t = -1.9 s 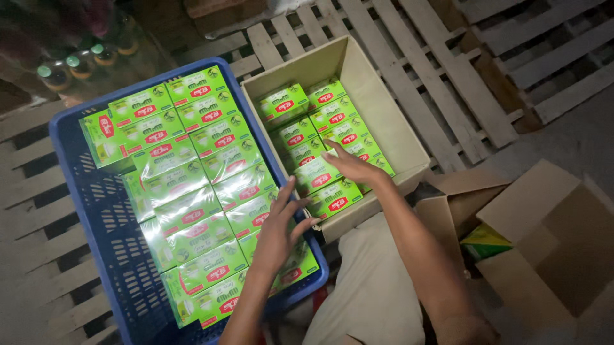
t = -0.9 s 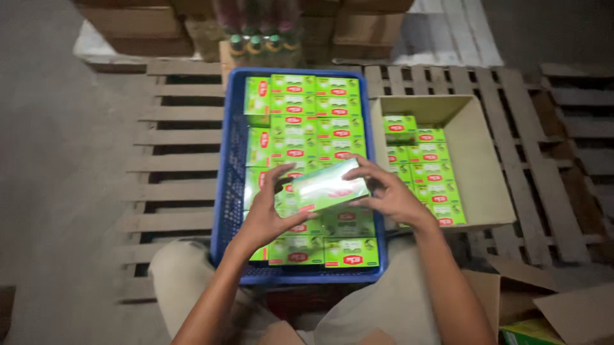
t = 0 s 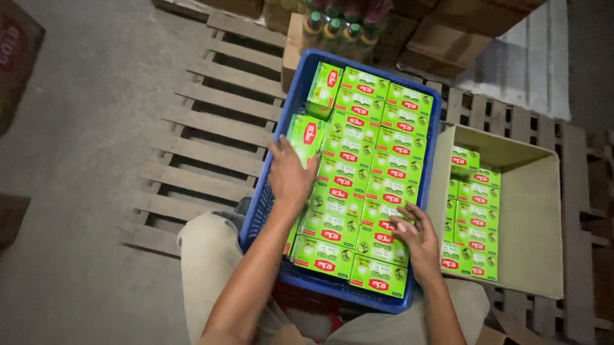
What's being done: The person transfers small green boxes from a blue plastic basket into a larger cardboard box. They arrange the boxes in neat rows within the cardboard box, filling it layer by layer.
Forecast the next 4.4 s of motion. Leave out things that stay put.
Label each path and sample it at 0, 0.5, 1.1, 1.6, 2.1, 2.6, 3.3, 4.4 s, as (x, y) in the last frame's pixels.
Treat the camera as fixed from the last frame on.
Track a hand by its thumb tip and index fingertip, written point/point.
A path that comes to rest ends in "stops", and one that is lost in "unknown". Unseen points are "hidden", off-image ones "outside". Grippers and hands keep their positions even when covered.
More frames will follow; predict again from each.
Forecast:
small green tea box: (305, 139) (311, 138) (314, 129) stops
small green tea box: (454, 259) (454, 259) (454, 259) (454, 259) (454, 259) (454, 259) (454, 259) (458, 247)
left hand: (319, 158)/(283, 139) (314, 146)/(299, 138) (314, 130)/(299, 118) (316, 125)/(298, 124) (315, 130)/(294, 125) (418, 210)/(424, 184) (450, 270)/(460, 236) (452, 269)/(454, 236)
right hand: (399, 226)/(407, 203) (393, 233)/(395, 214) (384, 231)/(384, 216) (382, 231)/(378, 216) (381, 231)/(379, 216) (482, 246)/(481, 232) (478, 243)/(477, 261) (476, 253)/(494, 225)

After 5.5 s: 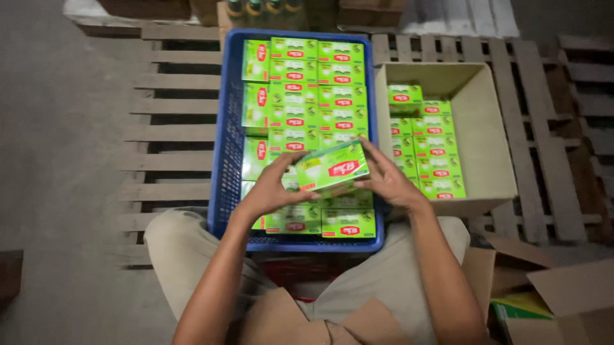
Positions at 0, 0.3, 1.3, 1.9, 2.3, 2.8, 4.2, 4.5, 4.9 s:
small green tea box: (332, 167) (283, 162) (255, 153) stops
small green tea box: (405, 96) (405, 96) (405, 96) (405, 96) (405, 96) (405, 96) (403, 94) (401, 101) (422, 106)
left hand: (317, 199)/(309, 152) (279, 190)/(252, 162) (260, 168)/(235, 154) (264, 165)/(243, 149) (261, 143)/(238, 126) (256, 139)/(241, 122) (409, 190)/(416, 175) (408, 192)/(414, 177) (405, 194)/(408, 179)
right hand: (358, 188)/(365, 137) (327, 188)/(333, 143) (387, 162)/(368, 151) (375, 166)/(364, 155) (371, 174)/(361, 162) (366, 177)/(355, 164) (405, 119)/(417, 84) (399, 124)/(416, 94) (417, 128)/(440, 108)

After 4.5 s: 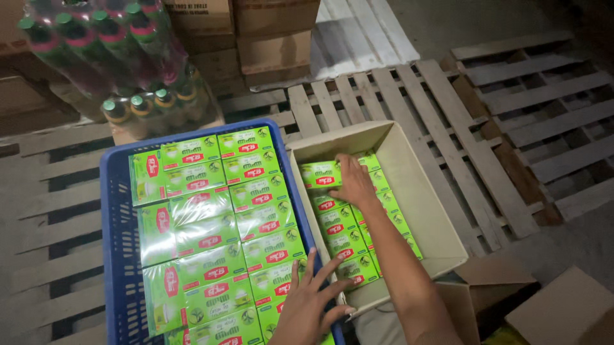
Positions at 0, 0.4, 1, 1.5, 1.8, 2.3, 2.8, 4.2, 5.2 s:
small green tea box: (322, 175) (344, 178) (349, 281) (245, 331) outside outside outside outside outside
left hand: (354, 308)/(356, 283) (352, 308)/(351, 281) (285, 322)/(273, 281) outside/(207, 331) outside outside outside outside/(157, 332) (161, 292)/(125, 278)
right hand: (330, 195)/(337, 161) (348, 198)/(364, 170) (366, 303)/(378, 258) (291, 337)/(263, 325) (275, 332)/(272, 305) (294, 320)/(276, 298) (294, 325)/(274, 303) (302, 327)/(288, 305) (304, 310)/(292, 300)

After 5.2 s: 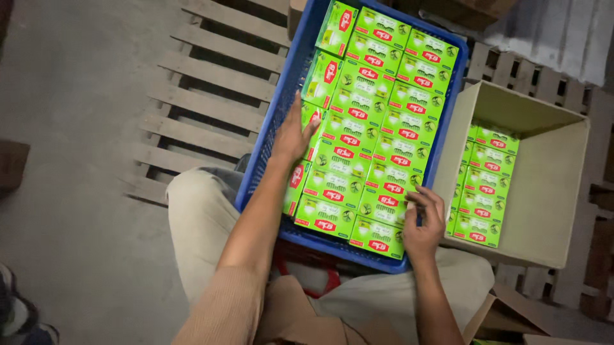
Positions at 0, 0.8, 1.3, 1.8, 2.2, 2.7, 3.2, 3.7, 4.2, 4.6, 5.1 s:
small green tea box: (492, 161) (492, 161) (492, 161) (500, 161) (491, 162) (492, 161) (523, 165) (504, 189) (426, 144) (447, 49) (447, 31)
left hand: (320, 121)/(298, 93) (327, 123)/(326, 105) (445, 194)/(457, 181) (466, 218)/(472, 213) (466, 220)/(468, 216) (465, 222)/(479, 212) (461, 226)/(473, 208) (444, 206)/(476, 139) (390, 166)/(407, 121) (413, 64)/(427, 23) (418, 45)/(431, 7)
right hand: (414, 207)/(411, 193) (415, 204)/(411, 193) (484, 206)/(491, 216) (496, 175)/(510, 172) (490, 159)/(514, 162) (508, 183)/(511, 151) (519, 191)/(549, 166) (499, 218)/(535, 177) (448, 178)/(475, 151) (417, 177)/(446, 150) (416, 178)/(438, 152)

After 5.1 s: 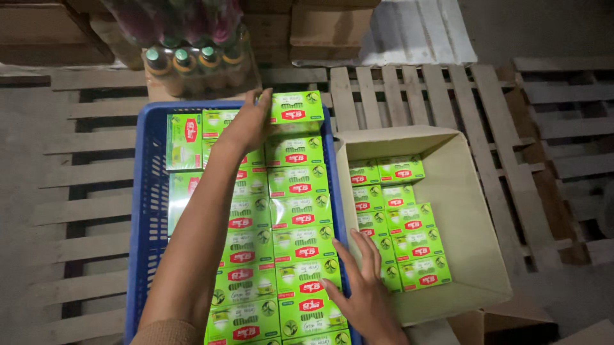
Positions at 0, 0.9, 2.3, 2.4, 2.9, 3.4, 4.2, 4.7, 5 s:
small green tea box: (410, 218) (410, 218) (404, 219) (403, 219) (403, 220) (405, 215) (433, 212) (323, 266) (301, 246)
left hand: (275, 128)/(270, 89) (268, 127)/(275, 91) (380, 253)/(371, 247) (383, 253)/(373, 248) (384, 253)/(372, 250) (387, 250)/(378, 252) (340, 283)/(345, 246) (292, 290)/(287, 237) (272, 273)/(272, 221)
right hand: (322, 280)/(332, 242) (327, 280)/(339, 238) (419, 227)/(417, 209) (418, 225)/(416, 209) (416, 226)/(405, 202) (422, 213)/(411, 202) (439, 245)/(455, 197) (347, 293)/(335, 241) (322, 279)/(337, 224)

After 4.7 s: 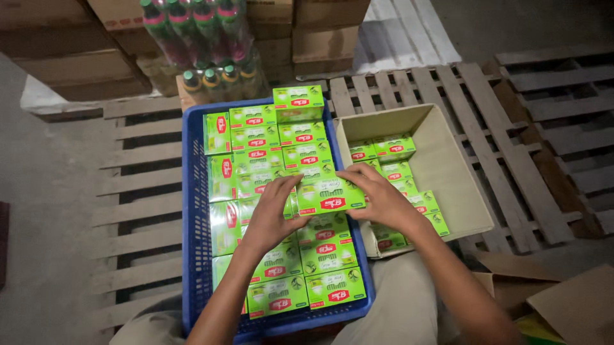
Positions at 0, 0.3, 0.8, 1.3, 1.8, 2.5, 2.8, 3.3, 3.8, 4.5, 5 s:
small green tea box: (330, 195) (313, 186) (299, 130) (301, 124) stops
small green tea box: (394, 147) (394, 147) (394, 147) (394, 147) (394, 147) (394, 147) (394, 147) (394, 147) (391, 151) (392, 152) (412, 140)
left hand: (309, 219)/(302, 176) (293, 212)/(290, 172) (280, 146)/(277, 117) (293, 138)/(307, 106) (308, 139)/(304, 101) (307, 141)/(304, 104) (307, 140)/(304, 103) (343, 146)/(337, 121) (392, 203)/(381, 209) (393, 201)/(381, 208) (392, 204)/(391, 198)
right hand: (350, 216)/(337, 176) (331, 208)/(338, 169) (329, 211)/(327, 189) (337, 207)/(330, 191) (337, 207)/(330, 190) (334, 207)/(330, 190) (333, 208)/(330, 189) (398, 189)/(395, 174) (410, 170)/(404, 151) (407, 153)/(400, 140) (417, 162)/(432, 130)

